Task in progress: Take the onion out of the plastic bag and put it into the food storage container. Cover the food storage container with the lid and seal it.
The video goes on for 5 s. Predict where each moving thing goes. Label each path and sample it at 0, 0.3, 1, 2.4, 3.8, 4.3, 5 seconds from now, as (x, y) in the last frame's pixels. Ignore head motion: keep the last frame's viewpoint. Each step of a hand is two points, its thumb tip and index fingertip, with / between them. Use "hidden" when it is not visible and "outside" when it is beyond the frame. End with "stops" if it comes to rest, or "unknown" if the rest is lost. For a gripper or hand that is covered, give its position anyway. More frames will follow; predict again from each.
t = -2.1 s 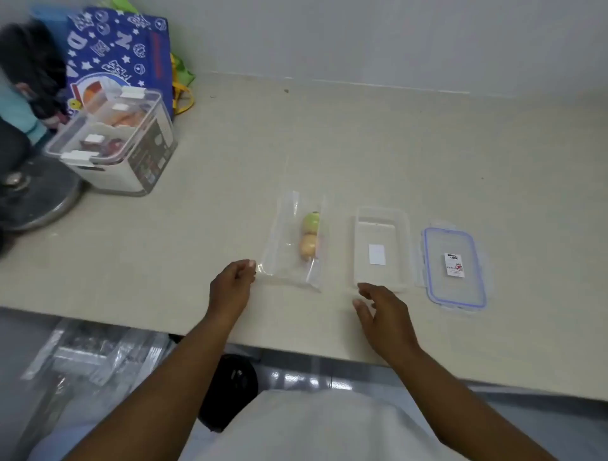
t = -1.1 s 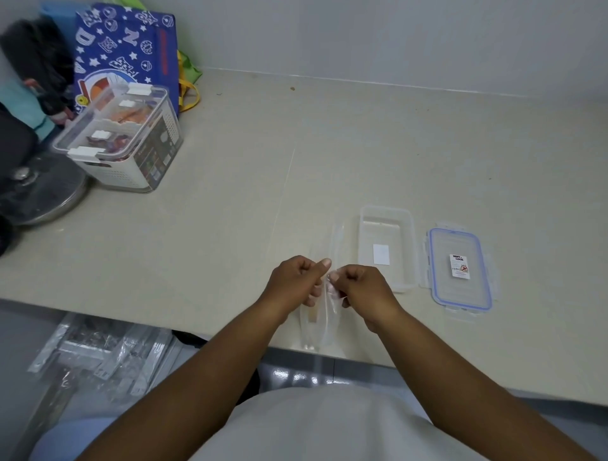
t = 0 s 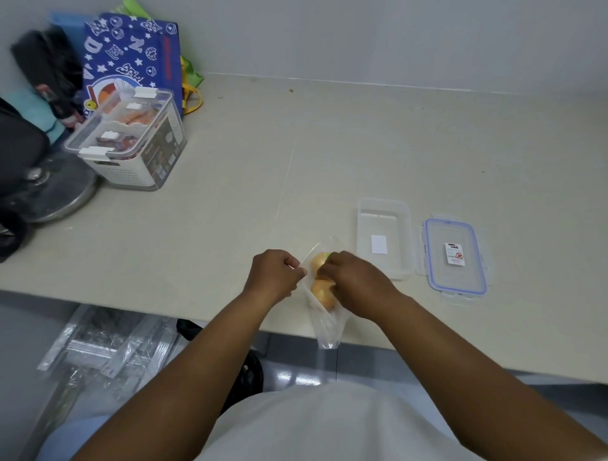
clear plastic bag: (326, 297) (328, 296) (328, 293) (329, 293) (335, 283) (337, 283) (308, 286)
greenish onion: (321, 263) (317, 264) (320, 266) (321, 271) (375, 223) (374, 231) (374, 231)
golden brown onion: (324, 293) (322, 291) (330, 292) (376, 254) stops
left hand: (303, 270)/(297, 270) (301, 269)/(298, 269) (300, 267)/(297, 270) (303, 269)/(302, 268) (304, 269)/(302, 268) (306, 268)/(303, 267) (287, 281)/(277, 267)
right hand: (337, 289)/(323, 270) (328, 305)/(318, 281) (338, 300)/(325, 278) (330, 273)/(324, 263) (368, 232)/(379, 221) (368, 239)/(369, 234) (330, 333)/(327, 304)

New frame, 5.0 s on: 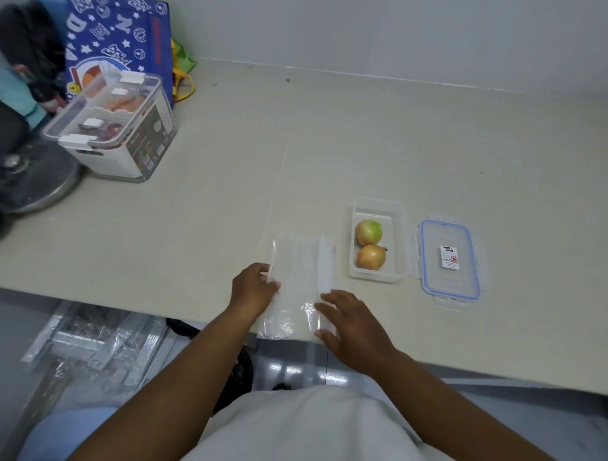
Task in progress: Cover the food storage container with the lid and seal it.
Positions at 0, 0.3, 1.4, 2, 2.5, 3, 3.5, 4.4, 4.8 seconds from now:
clear plastic bag: (299, 287) (298, 276) (273, 236) stops
clear food storage container: (377, 240) (377, 240) (377, 240) (377, 240) (377, 240) (377, 240) (377, 240) (378, 243) (377, 259)
clear lid with blue rim: (449, 259) (449, 259) (449, 259) (459, 317) (456, 336) (406, 238) (379, 235) (378, 236) (378, 254)
left hand: (278, 282)/(268, 267) (280, 307)/(277, 280) (408, 300)/(414, 282) (435, 330)/(424, 300) (427, 344)/(411, 312) (387, 244)/(360, 228) (364, 242)/(339, 231) (371, 241)/(351, 238) (364, 272)/(354, 276)
right hand: (319, 338)/(317, 308) (309, 339)/(304, 302) (437, 305)/(453, 284) (477, 358)/(492, 350) (482, 364)/(488, 373) (425, 255)/(457, 229) (400, 245)/(416, 226) (392, 236)/(405, 242) (393, 245)/(391, 241)

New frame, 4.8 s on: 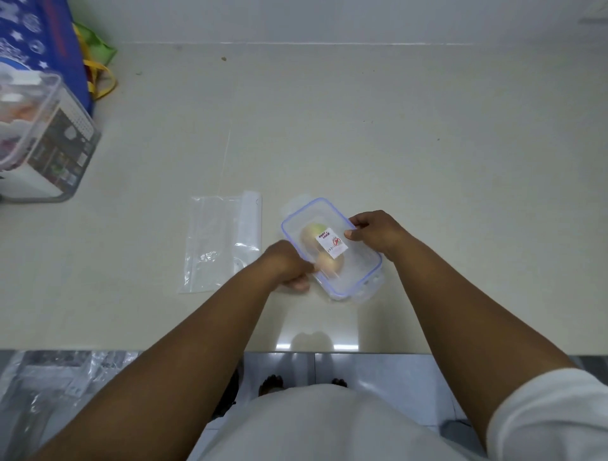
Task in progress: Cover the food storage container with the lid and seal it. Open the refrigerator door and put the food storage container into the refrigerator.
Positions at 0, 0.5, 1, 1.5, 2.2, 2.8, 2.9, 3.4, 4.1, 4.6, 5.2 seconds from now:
greenish onion: (313, 236) (302, 276) (313, 275) stops
golden brown onion: (330, 261) (342, 281) (349, 285) stops
clear food storage container: (332, 253) (327, 277) (329, 280) (328, 276) stops
clear lid with blue rim: (332, 247) (327, 270) (329, 272) (328, 268) stops
left hand: (316, 271)/(306, 276) (297, 266)/(268, 265) (290, 272)/(273, 273) (289, 269)/(272, 270) (303, 285)/(296, 263) outside outside outside outside outside unknown
right hand: (345, 236)/(344, 231) (357, 251)/(371, 239) (367, 269)/(387, 285) (367, 266)/(381, 279) (396, 337)/(401, 335) outside outside unknown

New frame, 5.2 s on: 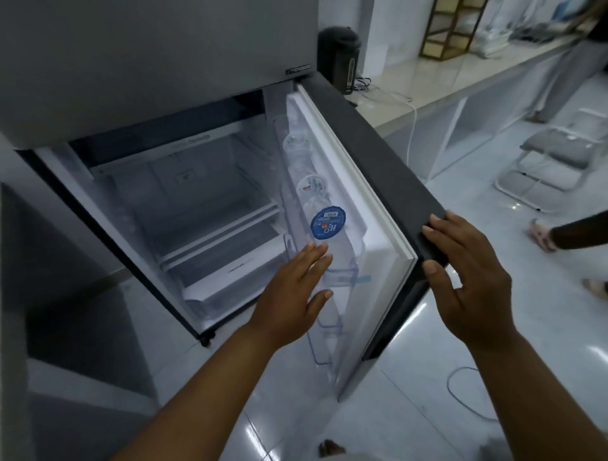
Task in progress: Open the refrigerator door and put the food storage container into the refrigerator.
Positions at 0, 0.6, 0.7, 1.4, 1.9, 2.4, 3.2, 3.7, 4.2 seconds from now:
greenish onion: outside outside outside outside outside outside (190, 273) (198, 228) (184, 224)
golden brown onion: outside outside outside outside outside outside (218, 258) (213, 222) (198, 220)
clear food storage container: outside outside outside outside outside outside (203, 265) (203, 227) (197, 222)
clear lid with blue rim: outside outside outside outside outside outside (202, 262) (200, 223) (195, 218)
gray lower refrigerator door: (356, 233) (392, 226) (392, 251) stops
left hand: (334, 288)/(330, 252) (386, 291)/(383, 249) (364, 295)/(354, 255) outside outside outside (180, 277)/(180, 268) (183, 234)/(178, 238) (178, 232)/(173, 233)
right hand: (435, 253)/(437, 227) (476, 230)/(491, 206) (423, 246)/(432, 219) outside outside outside (221, 246)/(221, 245) (218, 219)/(220, 221) (212, 216)/(216, 217)

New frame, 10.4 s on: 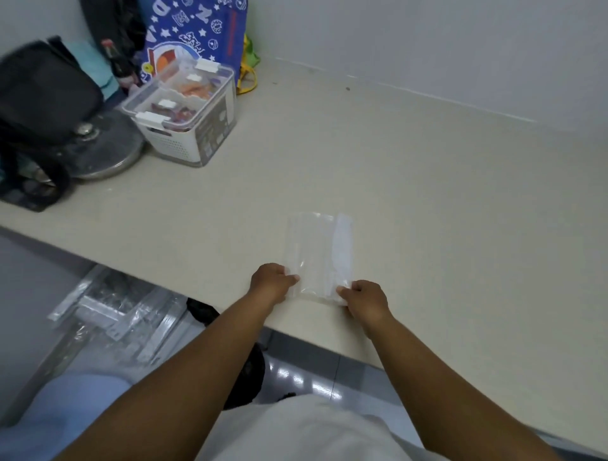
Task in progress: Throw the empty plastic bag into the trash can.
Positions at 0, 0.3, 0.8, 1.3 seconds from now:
clear plastic bag: (319, 258) (284, 311) (258, 435) (245, 402)
left hand: (295, 279)/(285, 276) (269, 351)/(261, 357) outside (228, 427)/(229, 423)
right hand: (339, 291)/(348, 301) (316, 346)/(325, 343) (290, 444)/(293, 441) (258, 392)/(260, 391)

